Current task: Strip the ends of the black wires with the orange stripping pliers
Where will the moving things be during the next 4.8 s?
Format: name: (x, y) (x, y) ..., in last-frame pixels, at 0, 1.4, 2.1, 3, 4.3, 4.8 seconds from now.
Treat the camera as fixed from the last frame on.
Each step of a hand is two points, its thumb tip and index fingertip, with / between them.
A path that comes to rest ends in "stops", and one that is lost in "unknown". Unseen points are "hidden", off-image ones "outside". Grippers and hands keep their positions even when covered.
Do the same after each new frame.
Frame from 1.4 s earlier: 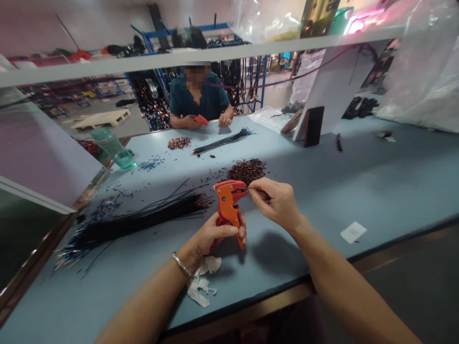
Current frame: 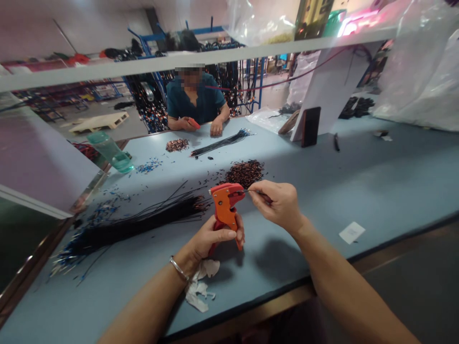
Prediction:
orange and red stripping pliers: (224, 209) (225, 209) (226, 209) (226, 210) (228, 214) (244, 217)
left hand: (236, 234)/(241, 228) (239, 234)/(241, 229) (240, 234)/(240, 229) (245, 232)/(237, 235) (235, 221)/(233, 214) (236, 221)/(234, 211)
right hand: (255, 191)/(250, 196) (250, 194)/(247, 195) (254, 192)/(250, 198) (253, 194)/(247, 197) (247, 188)/(250, 196) (247, 213)/(247, 213)

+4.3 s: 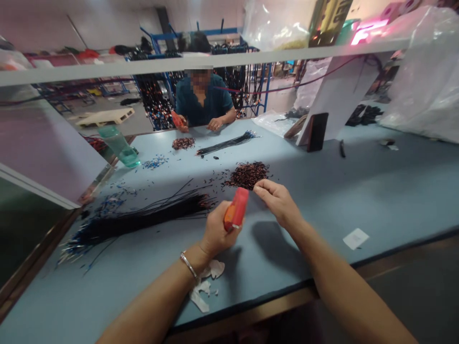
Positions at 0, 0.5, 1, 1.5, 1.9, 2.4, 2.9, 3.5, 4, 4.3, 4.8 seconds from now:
orange and red stripping pliers: (234, 212) (249, 217) (247, 215) (211, 199) (212, 197) (214, 197) (208, 196) (216, 198) (217, 200) (236, 209) (250, 218)
short black wire: (253, 189) (251, 193) (249, 197) (247, 200) (243, 206) (242, 208) (248, 197) (235, 209) (252, 189) (252, 192) hidden
left hand: (241, 220)/(238, 212) (242, 220)/(240, 210) (240, 219)/(240, 210) (232, 207)/(230, 206) (235, 207)/(229, 205) (234, 208)/(229, 205) (231, 204)/(225, 201) (236, 209)/(231, 204) (236, 210)/(233, 208) (236, 216)/(235, 209) (238, 218)/(240, 211)
right hand: (254, 188)/(256, 196) (253, 213)/(253, 212) (252, 216)/(255, 217) (250, 200)/(250, 205) (248, 206)/(248, 212) (247, 208)/(246, 214) (249, 199)/(250, 203) (237, 211)/(235, 213) (256, 190)/(251, 191) (251, 193)/(247, 196) (251, 198)/(252, 199)

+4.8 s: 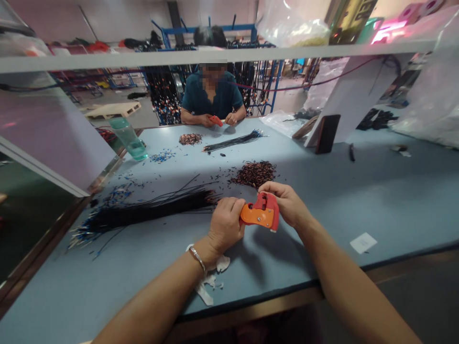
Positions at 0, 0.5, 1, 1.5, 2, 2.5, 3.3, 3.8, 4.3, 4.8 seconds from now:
orange and red stripping pliers: (257, 215) (258, 220) (256, 218) (253, 216) (242, 203) (229, 196) (240, 201) stops
short black wire: hidden hidden hidden hidden (253, 205) (258, 187) (259, 185) (262, 185) stops
left hand: (244, 215)/(247, 208) (244, 216)/(249, 209) (243, 216)/(248, 211) (243, 216)/(244, 217) (243, 210)/(238, 209) (243, 211)/(243, 206) (252, 226)/(251, 218) stops
right hand: (259, 195)/(260, 197) (258, 216)/(262, 217) (258, 217)/(260, 217) (257, 218)/(260, 218) (254, 208)/(256, 211) (261, 190)/(259, 191) (265, 187)/(256, 189) (269, 185)/(261, 187) (266, 188)/(261, 188) (266, 189)/(263, 193)

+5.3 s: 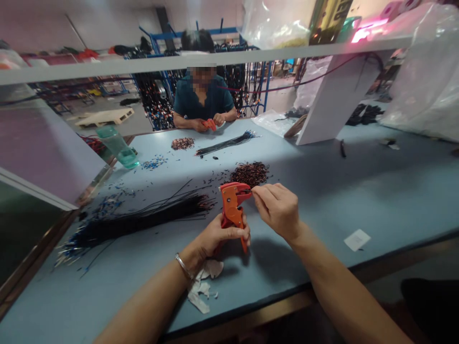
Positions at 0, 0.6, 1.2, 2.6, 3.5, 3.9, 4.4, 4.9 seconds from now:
left hand: (246, 233)/(246, 224) (248, 232)/(244, 227) (247, 232)/(245, 231) (246, 235)/(246, 229) (247, 237)/(246, 232) (248, 235)/(243, 234) (250, 235)/(241, 233) (247, 224)/(240, 217)

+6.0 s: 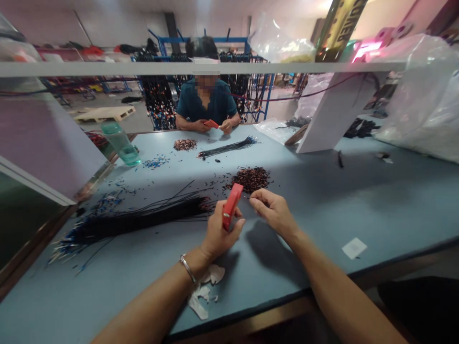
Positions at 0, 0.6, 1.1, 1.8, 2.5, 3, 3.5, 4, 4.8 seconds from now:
orange and red stripping pliers: (231, 208) (254, 221) (253, 220) (251, 219) (234, 210) (222, 202) (236, 210) stops
short black wire: (249, 198) hidden hidden hidden (246, 212) (251, 195) (260, 194) (256, 196) (255, 198)
left hand: (245, 223)/(238, 212) (244, 224)/(242, 215) (242, 222)/(241, 213) (241, 222)/(239, 222) (240, 217)/(232, 222) (239, 220)/(238, 218) (250, 238)/(249, 234) stops
right hand: (252, 200)/(252, 204) (256, 215)/(252, 212) (254, 218)/(255, 217) (253, 222)/(252, 221) (248, 212)/(250, 216) (256, 197)/(253, 196) (264, 194)/(262, 197) (262, 194)/(257, 199) (263, 198)/(255, 200)

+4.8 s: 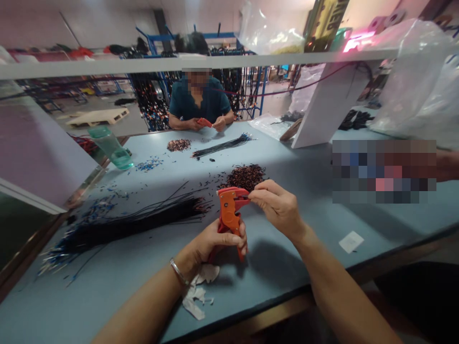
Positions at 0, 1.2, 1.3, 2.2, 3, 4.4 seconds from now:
orange and red stripping pliers: (229, 212) (214, 200) (215, 201) (211, 199) (219, 202) (220, 199)
short black wire: (247, 198) (240, 208) (235, 212) (230, 210) (243, 199) hidden
left hand: (241, 242)/(243, 235) (232, 216)/(235, 208) (232, 215)/(233, 208) (231, 213)/(226, 207) (234, 219)/(238, 214) (236, 229)/(238, 217)
right hand: (256, 197)/(248, 200) (246, 206)/(242, 207) (242, 213)/(238, 214) (233, 211)/(231, 211) (246, 200)/(246, 203) (229, 218)/(232, 223)

